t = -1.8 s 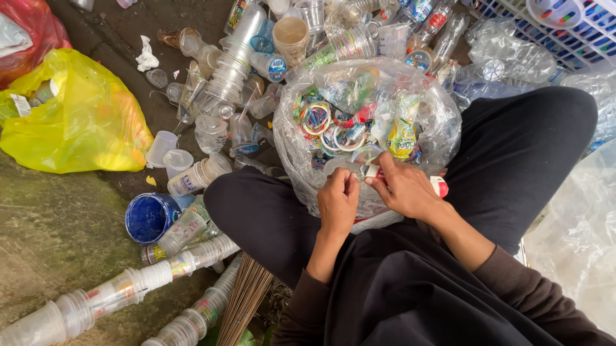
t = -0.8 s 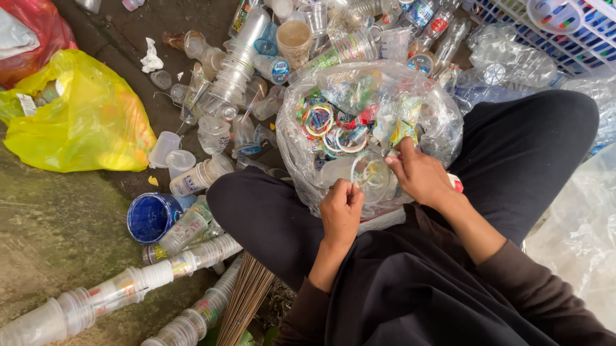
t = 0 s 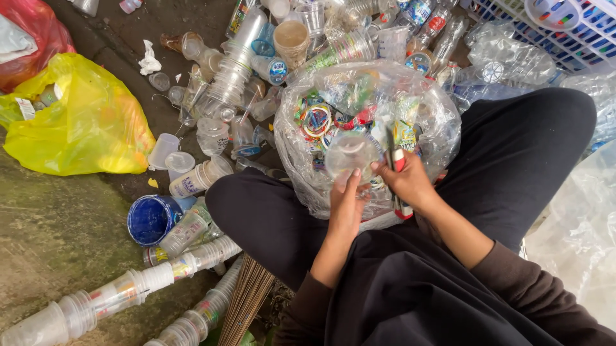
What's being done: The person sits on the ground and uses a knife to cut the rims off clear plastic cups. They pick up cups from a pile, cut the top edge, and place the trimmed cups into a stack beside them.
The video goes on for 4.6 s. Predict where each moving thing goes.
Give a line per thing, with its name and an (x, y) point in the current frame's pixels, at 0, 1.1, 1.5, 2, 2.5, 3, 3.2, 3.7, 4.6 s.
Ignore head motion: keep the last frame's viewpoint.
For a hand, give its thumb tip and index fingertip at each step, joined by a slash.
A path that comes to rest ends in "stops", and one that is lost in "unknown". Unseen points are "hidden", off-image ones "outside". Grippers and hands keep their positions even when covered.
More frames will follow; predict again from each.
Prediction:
red and white utility knife: (398, 173) (408, 179) (404, 172) (405, 176) (409, 179) (423, 154) (388, 170) (405, 181) (407, 171)
large clear plastic cup: (352, 160) (338, 174) (338, 172) (339, 172) (340, 170) (333, 176) (341, 170) stops
left hand: (359, 169)/(349, 173) (355, 178)/(351, 182) (352, 182)/(346, 186) (358, 181)/(353, 184) (354, 182)/(351, 191) (348, 192)/(347, 197) (356, 186)/(359, 185) (351, 179)/(357, 191) (346, 186)/(353, 179)
right hand: (372, 168)/(384, 172) (372, 182)/(381, 170) (374, 172)/(384, 160) (373, 182)/(378, 169) (376, 185)/(381, 171) (400, 152)/(406, 145) (370, 177)/(377, 178) (368, 187)/(375, 173) (386, 166)/(387, 168)

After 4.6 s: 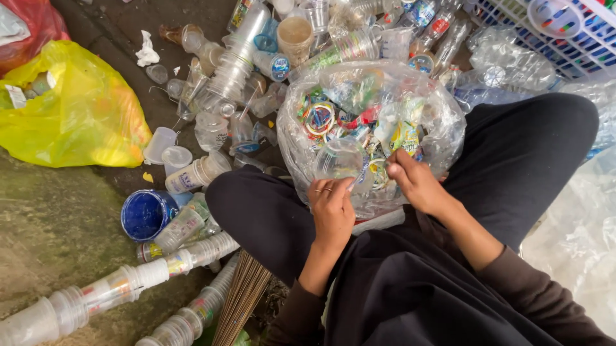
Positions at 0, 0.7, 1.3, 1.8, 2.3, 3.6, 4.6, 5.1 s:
red and white utility knife: (409, 171) (411, 185) (404, 182) (415, 181) (433, 165) (418, 176) (453, 159) (439, 180)
left hand: (349, 185)/(356, 179) (356, 178)/(360, 178) (348, 183)/(349, 180) (360, 180)/(353, 192) (357, 191)/(350, 197) (350, 190)/(351, 191) (357, 190)/(360, 193) (355, 187)/(357, 188)
right hand: (389, 166)/(389, 168) (376, 184)/(378, 172) (379, 178)/(381, 175) (373, 187)/(377, 172) (399, 151)/(404, 150) (378, 170)/(388, 165) (399, 156)/(411, 151) (390, 168)/(403, 160)

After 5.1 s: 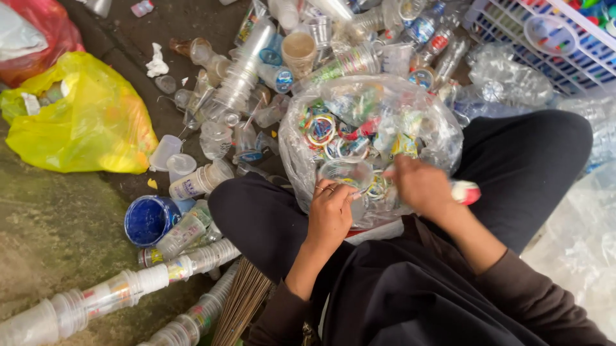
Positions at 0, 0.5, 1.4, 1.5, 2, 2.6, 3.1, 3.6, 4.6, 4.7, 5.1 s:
red and white utility knife: (438, 186) (409, 184) (435, 188) (431, 189) (430, 186) (428, 205) (424, 242) (433, 231) (434, 187) stops
large clear plastic cup: (346, 179) (363, 188) (367, 176) (364, 174) (361, 177) (372, 185) (371, 201) (364, 204) (350, 235) (369, 252) (357, 235)
left hand: (354, 192)/(356, 193) (388, 215)/(340, 165) (333, 198)/(338, 185) (336, 196)/(337, 184) (321, 195)/(329, 175) (365, 232)/(342, 184) (391, 254)/(356, 165) (386, 234)/(353, 166) (357, 286)/(361, 205) (361, 294)/(375, 217) (353, 283)/(370, 212)
right hand: (390, 174)/(403, 166) (386, 187)/(390, 184) (414, 193)/(414, 181) (412, 190)/(409, 173) (408, 191)/(410, 181) (402, 216)/(386, 197) (399, 242)/(382, 241) (404, 233)/(386, 219) (403, 207)/(402, 196) (401, 203)/(402, 192) (406, 203)/(406, 198)

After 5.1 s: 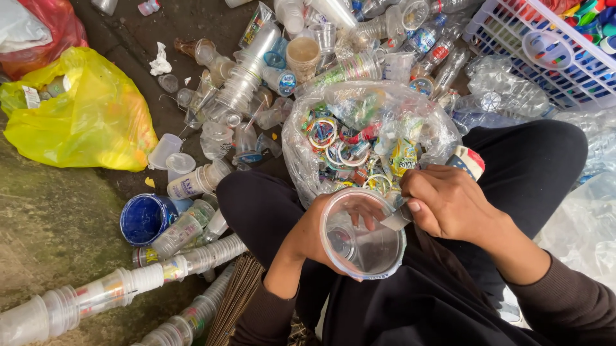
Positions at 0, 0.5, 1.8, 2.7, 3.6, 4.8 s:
red and white utility knife: (438, 186) (430, 182) (483, 191) (493, 194) (489, 198) (434, 158)
large clear plastic cup: (362, 234) (380, 228) (203, 249) (158, 251) (151, 258) (176, 221)
blue paint can: (148, 219) (148, 219) (148, 219) (148, 219) (148, 219) (132, 219)
left hand: (357, 281)/(375, 211) (372, 274)/(392, 201) (202, 269)/(192, 279) (145, 255)/(121, 262) (177, 254)/(147, 253) (180, 211)/(159, 201)
right hand: (412, 202)/(412, 198) (402, 205)/(403, 181) (468, 146)/(471, 135) (469, 144)/(475, 131) (458, 153)/(461, 139) (415, 160)/(414, 144)

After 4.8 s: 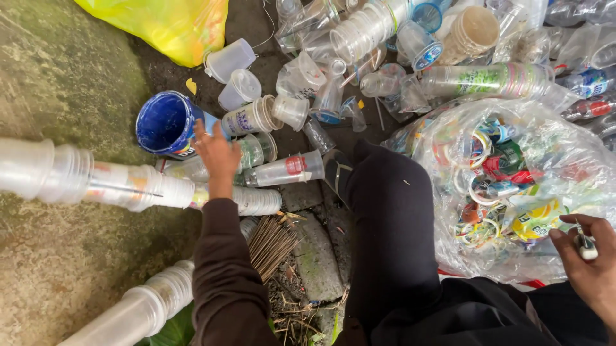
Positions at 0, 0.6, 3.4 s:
red and white utility knife: (586, 246) (601, 285) outside
blue paint can: (175, 125) (191, 116) (191, 116)
small clear cup with blue lid: (383, 83) (383, 83) (390, 45)
left hand: (236, 144)/(218, 124) (301, 179)/(290, 165) (384, 51)/(376, 57)
right hand: (555, 234)/(565, 216) (594, 254)/(607, 235) outside

